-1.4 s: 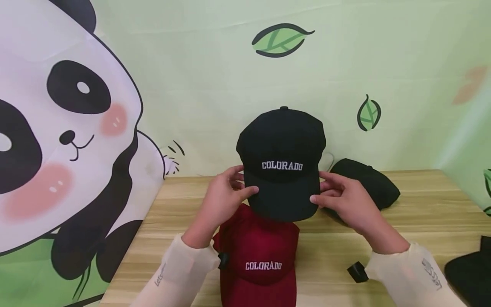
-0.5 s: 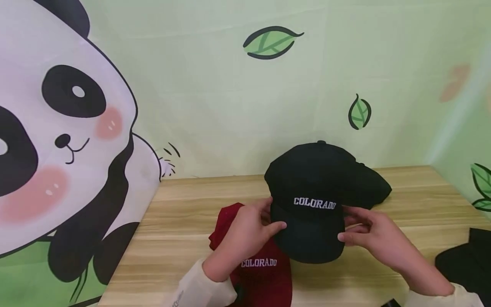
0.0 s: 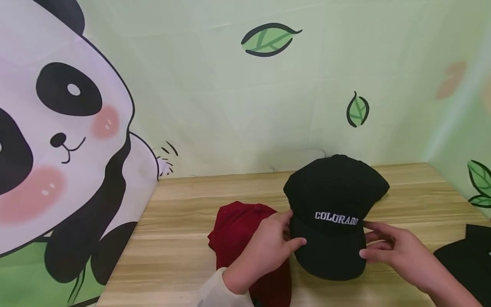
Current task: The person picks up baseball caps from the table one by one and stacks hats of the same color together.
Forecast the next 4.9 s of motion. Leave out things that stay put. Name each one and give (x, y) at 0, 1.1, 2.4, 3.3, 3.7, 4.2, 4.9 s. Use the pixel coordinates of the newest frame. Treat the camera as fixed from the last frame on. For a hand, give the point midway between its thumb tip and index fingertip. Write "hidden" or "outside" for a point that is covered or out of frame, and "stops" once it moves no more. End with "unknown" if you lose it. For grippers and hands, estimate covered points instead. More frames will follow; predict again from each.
black COLORADO baseball cap: (331, 215) (335, 251) (331, 261) (331, 262) (331, 261) (330, 257) (330, 257)
left hand: (296, 220) (305, 262) (304, 283) (301, 283) (303, 264) (305, 213) (303, 192)
right hand: (348, 229) (355, 265) (349, 276) (349, 271) (351, 264) (354, 234) (356, 207)

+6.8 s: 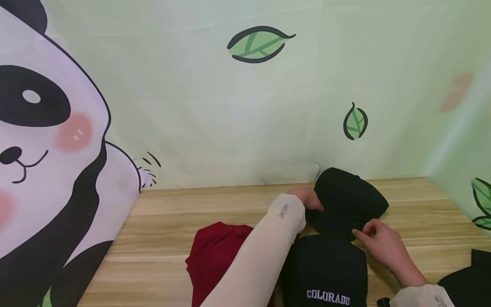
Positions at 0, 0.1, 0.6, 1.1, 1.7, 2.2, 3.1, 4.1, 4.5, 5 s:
plain black baseball cap: (346, 203) (346, 203) (346, 203) (342, 202) (347, 196) (350, 186) (352, 184) (343, 203) (340, 210) (339, 221)
left hand: (309, 203) (310, 204) (312, 201) (304, 199) (306, 195) (309, 192) (306, 186) (297, 203) (293, 210) (291, 220)
right hand: (347, 225) (347, 225) (344, 222) (354, 211) (355, 210) (361, 200) (367, 199) (365, 213) (365, 219) (365, 229)

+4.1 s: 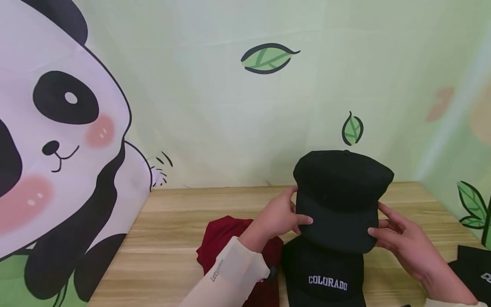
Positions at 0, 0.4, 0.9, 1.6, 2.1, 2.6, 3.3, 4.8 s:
plain black baseball cap: (341, 200) (338, 206) (337, 215) (336, 231) (335, 242) (334, 253) (332, 271) (331, 282)
left hand: (299, 199) (296, 205) (294, 213) (294, 229) (294, 241) (293, 252) (294, 272) (295, 285)
right hand: (361, 209) (360, 215) (360, 223) (360, 237) (360, 246) (361, 256) (361, 273) (355, 293)

